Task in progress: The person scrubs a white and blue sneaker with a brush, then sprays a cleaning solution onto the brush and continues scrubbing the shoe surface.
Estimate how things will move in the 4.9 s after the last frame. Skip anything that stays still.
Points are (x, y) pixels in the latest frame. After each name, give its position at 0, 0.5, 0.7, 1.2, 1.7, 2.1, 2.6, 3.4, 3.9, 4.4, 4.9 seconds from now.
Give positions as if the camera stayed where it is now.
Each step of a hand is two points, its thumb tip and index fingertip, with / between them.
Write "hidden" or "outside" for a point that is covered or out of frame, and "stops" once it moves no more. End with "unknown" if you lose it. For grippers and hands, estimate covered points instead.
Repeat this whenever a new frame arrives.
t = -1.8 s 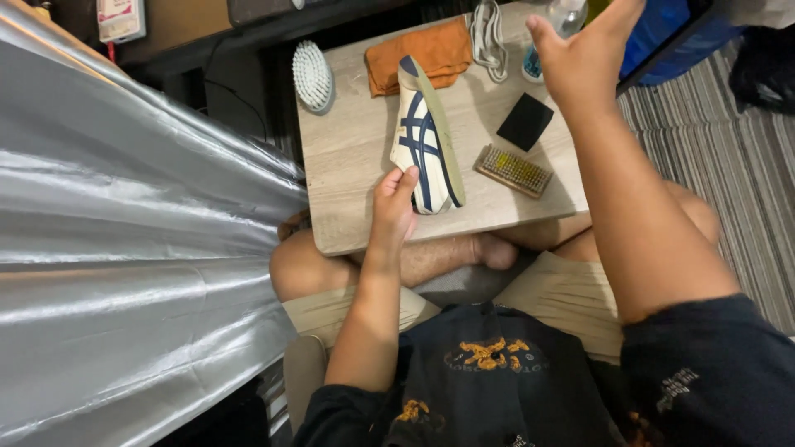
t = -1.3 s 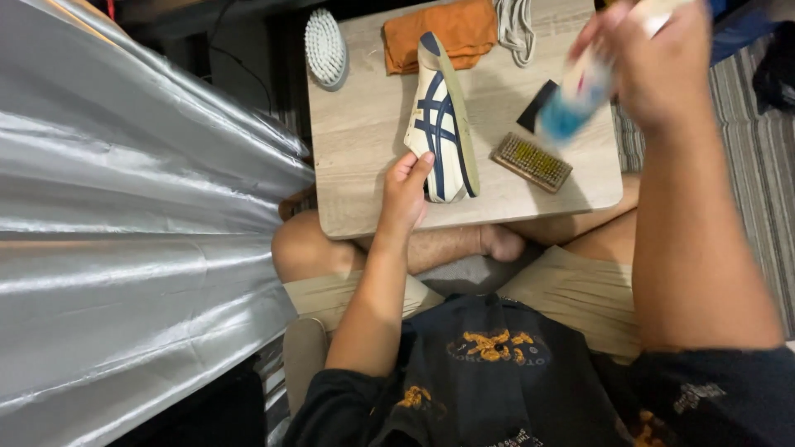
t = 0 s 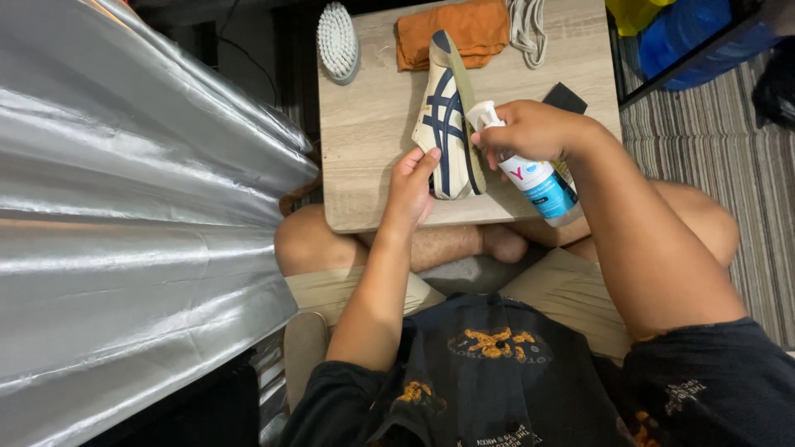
white and navy unlaced sneaker: (448, 118) (447, 119) (446, 119) (448, 118) (450, 120) (450, 133) (444, 126) (433, 125) (441, 130) (433, 129) (428, 132)
spray bottle with blue label: (530, 171) (578, 81) (608, 50) (610, 38) (604, 42) stops
wooden scrub brush: (562, 170) (562, 170) (562, 170) (562, 170) (540, 159) (524, 158) (470, 177) (448, 101) (479, 160) (467, 127) (464, 121)
left hand: (438, 145)/(443, 143) (435, 150)/(439, 137) (432, 149)/(436, 136) (438, 149)/(441, 137) (441, 149)/(443, 143) (459, 162)/(461, 154) (462, 164)/(466, 154) (455, 164)/(469, 172) (453, 159)/(467, 157) (459, 161)/(468, 172) (450, 169)/(460, 178)
right hand: (478, 143)/(479, 151) (578, 3)/(576, 32) outside (593, 37)/outside (535, 185)/(555, 144) (514, 186)/(541, 130) (480, 192)/(493, 152) (460, 126)/(465, 89) (485, 189)/(479, 157) (460, 158)/(468, 120) (454, 149)/(444, 92)

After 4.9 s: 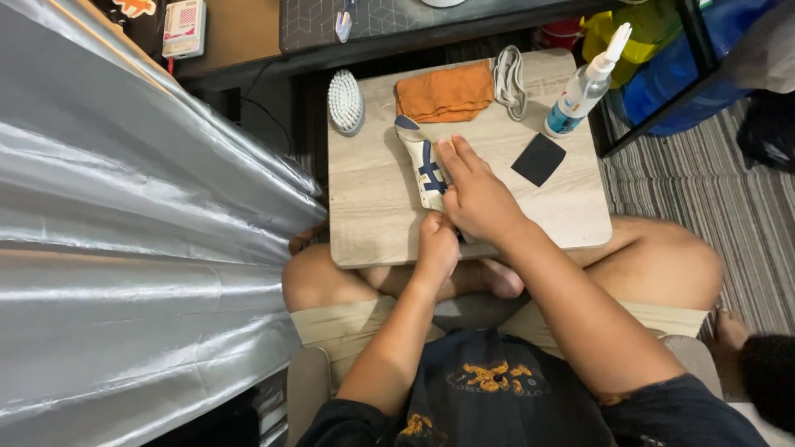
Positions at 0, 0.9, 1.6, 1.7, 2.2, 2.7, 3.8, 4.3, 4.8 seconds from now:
white and navy unlaced sneaker: (429, 178) (432, 175) (439, 176) (445, 177) (433, 176) (431, 176) (432, 173) (439, 177) (438, 174)
wooden scrub brush: (452, 167) (447, 158) (468, 187) (472, 197) hidden hidden (443, 139) (451, 161) (459, 185)
right hand: (451, 191)/(440, 143) (455, 185)/(447, 141) (478, 224)/(462, 180) (491, 235)/(472, 193) (463, 199)/(452, 153) (460, 196)/(449, 149) (454, 176)/(450, 129) (476, 223)/(461, 176) (469, 220)/(461, 175)

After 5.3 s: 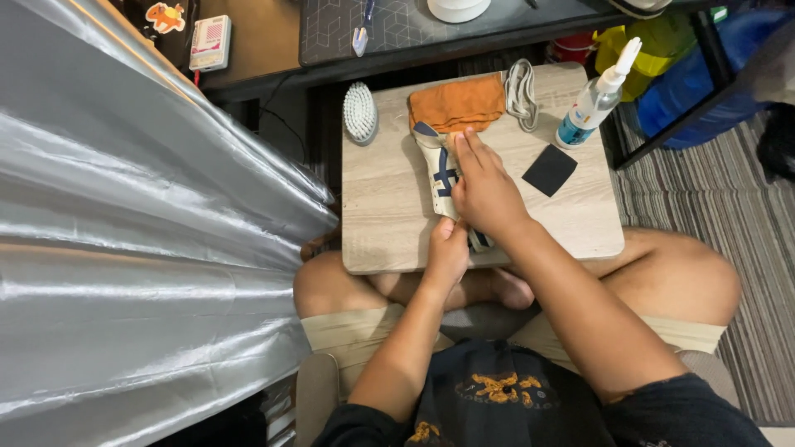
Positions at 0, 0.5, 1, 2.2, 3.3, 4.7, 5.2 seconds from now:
white and navy unlaced sneaker: (442, 183) (451, 185) (458, 189) (454, 186) (445, 186) (446, 185) (458, 189)
wooden scrub brush: (452, 145) (473, 196) (489, 213) (477, 207) hidden hidden (492, 229)
right hand: (463, 182)/(459, 136) (485, 234)/(474, 189) (498, 250)/(492, 205) (490, 245)/(479, 200) (471, 204)/(465, 158) (467, 219)/(464, 174) (505, 268)/(495, 217)

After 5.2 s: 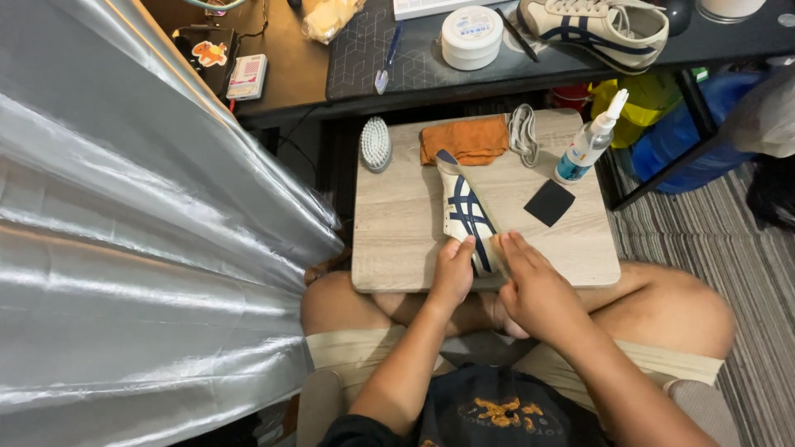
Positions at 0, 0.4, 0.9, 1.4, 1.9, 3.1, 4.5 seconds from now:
wooden scrub brush: (498, 248) (466, 197) (467, 192) (467, 187) (467, 182) hidden (472, 181)
left hand: (470, 233)/(481, 236) (470, 234)/(478, 244) (462, 239)/(466, 251) (475, 237)/(479, 248) stops
right hand: (509, 285)/(501, 237) (476, 226)/(474, 187) (478, 247)/(471, 204) (493, 269)/(486, 225) (473, 213)/(472, 173) (463, 212)/(472, 167) (477, 205)/(478, 164)

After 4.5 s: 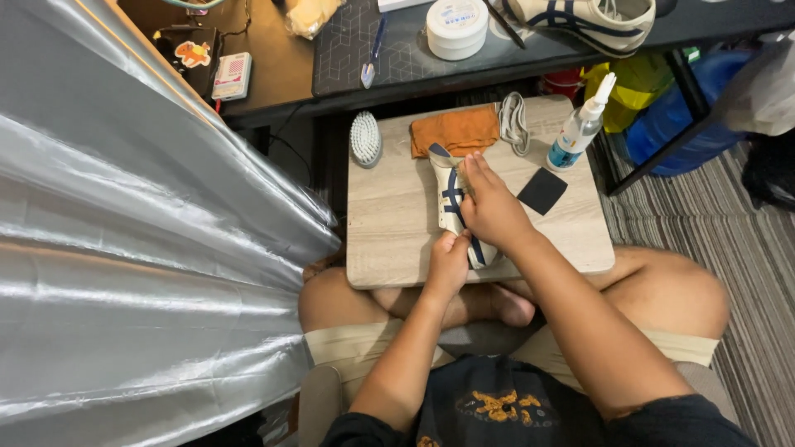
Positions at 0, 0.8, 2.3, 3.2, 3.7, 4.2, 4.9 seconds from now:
right hand: (468, 199)/(468, 157) (484, 254)/(474, 213) (474, 212)/(475, 174) (499, 280)/(482, 236) (474, 208)/(475, 167) (477, 235)/(472, 190) (478, 226)/(479, 183)

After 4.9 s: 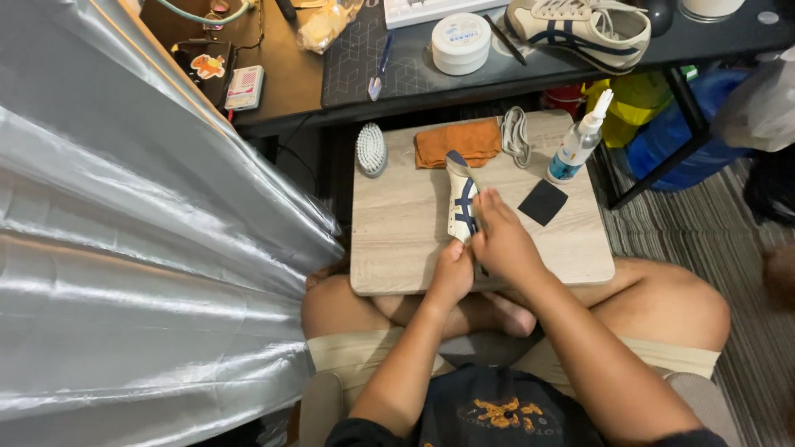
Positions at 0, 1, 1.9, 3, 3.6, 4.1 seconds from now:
left hand: (473, 240)/(482, 244) (472, 242)/(482, 241) (466, 242)/(475, 251) stops
right hand: (481, 234)/(482, 193) (500, 289)/(487, 244) (476, 238)/(473, 194) (470, 210)/(473, 165) (494, 292)/(485, 243) (471, 209)/(475, 168)

